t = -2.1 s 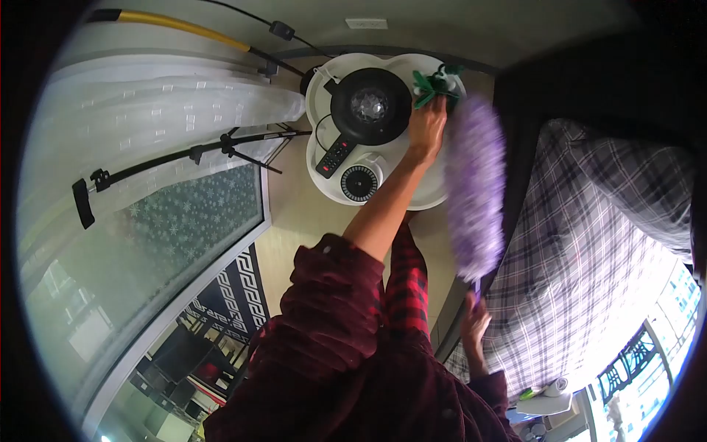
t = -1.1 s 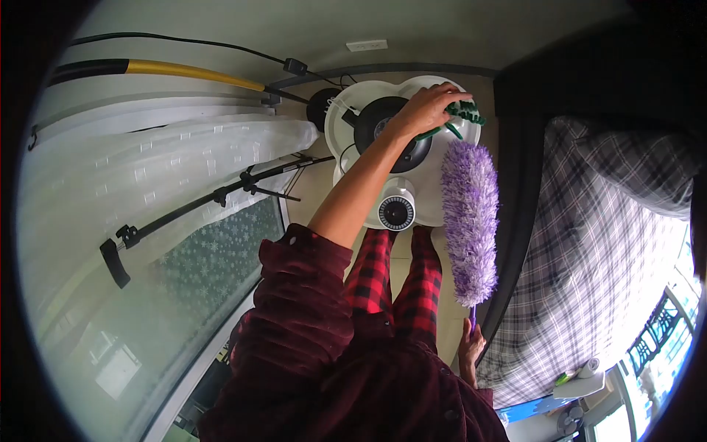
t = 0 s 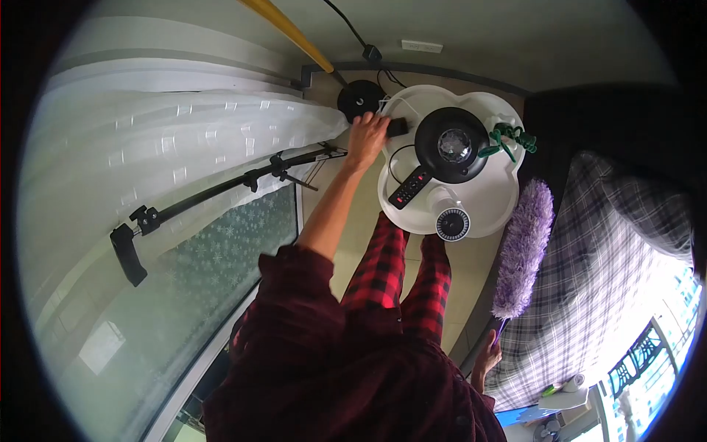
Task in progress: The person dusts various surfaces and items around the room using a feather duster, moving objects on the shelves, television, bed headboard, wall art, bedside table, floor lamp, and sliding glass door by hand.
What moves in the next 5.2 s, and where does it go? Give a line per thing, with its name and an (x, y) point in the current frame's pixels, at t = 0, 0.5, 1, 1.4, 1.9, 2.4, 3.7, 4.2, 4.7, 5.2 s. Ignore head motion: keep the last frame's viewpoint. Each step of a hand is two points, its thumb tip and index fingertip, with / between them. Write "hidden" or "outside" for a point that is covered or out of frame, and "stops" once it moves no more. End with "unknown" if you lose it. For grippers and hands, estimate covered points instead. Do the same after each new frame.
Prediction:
purple feather duster: (524, 251) (518, 265) (536, 263) (485, 152) (443, 151) (526, 208) (479, 295) (390, 233) (394, 153) (363, 181)
black charger with white cable: (397, 127) (530, 260) (512, 201) hidden hidden hidden (501, 188) stops
black remote control: (410, 188) (410, 188) (410, 188) (410, 188) (410, 188) (410, 188) (411, 190) (428, 199) stops
left hand: (383, 135)/(390, 118) (513, 279)/(533, 232) (511, 203)/(509, 193) (448, 171)/(430, 137) (431, 170)/(417, 144) (437, 179)/(405, 151) (417, 206)/(396, 190) (315, 184)/(320, 176) (320, 192)/(324, 181) (324, 207)/(323, 198)
right hand: (494, 333)/(489, 340) (494, 329)/(486, 341) (501, 343)/(493, 352) (516, 270)/(521, 272) (500, 242)/(509, 246) (560, 291)/(567, 290) (499, 362)/(502, 365) (432, 328)/(438, 323) (381, 242)/(383, 252) (392, 270)/(401, 275)

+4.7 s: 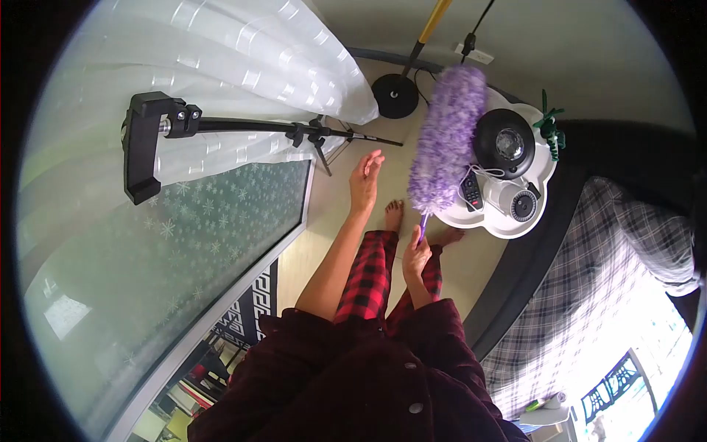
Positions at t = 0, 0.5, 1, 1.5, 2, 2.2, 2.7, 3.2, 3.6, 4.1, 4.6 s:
purple feather duster: (447, 141) (411, 162) (206, 137) (450, 293) (470, 299) (469, 320) (478, 343) (480, 323) (491, 312) (499, 307) (613, 319)
black tripod with phone holder: (260, 126) (260, 126) (277, 140) (301, 160) (346, 204) (339, 213) stops
black and gold gooseneck floor lamp: (441, 9) (441, 9) (441, 9) (441, 9) (441, 9) (441, 9) outside outside outside outside hidden
left hand: (380, 159)/(379, 151) (374, 178)/(372, 170) (225, 161)/(218, 144) (279, 156)/(279, 156) (350, 221)/(341, 204) (383, 357)/(392, 311) unknown
right hand: (420, 228)/(417, 240) (428, 258)/(433, 266) (388, 307)/(405, 287) (468, 365)/(476, 367) (451, 371)/(450, 376) (440, 380)/(436, 382) (428, 374)/(415, 374) (437, 360)/(429, 362) (449, 353)/(443, 356) (456, 353)/(449, 355) (512, 383)/(505, 377)

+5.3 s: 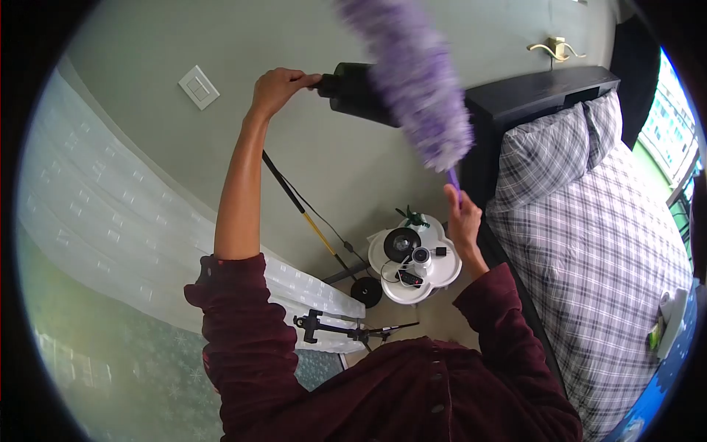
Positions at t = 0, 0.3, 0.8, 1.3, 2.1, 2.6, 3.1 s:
purple feather duster: (414, 77) (348, 128) (361, 173) (369, 272) (476, 351) (385, 310) hidden
black and gold gooseneck floor lamp: (302, 211) (307, 210) (311, 223) (293, 229) stops
left hand: (318, 77)/(301, 89) (302, 79)/(285, 99) (301, 97)/(291, 105) (259, 131)/(256, 122) (256, 181)/(223, 166) (176, 376)/(159, 392) outside
right hand: (448, 190)/(452, 203) (426, 235)/(437, 240) (409, 268)/(414, 286) (425, 329)/(436, 336) (467, 413)/(466, 427) (447, 369)/(452, 371) (133, 392)/(133, 381)

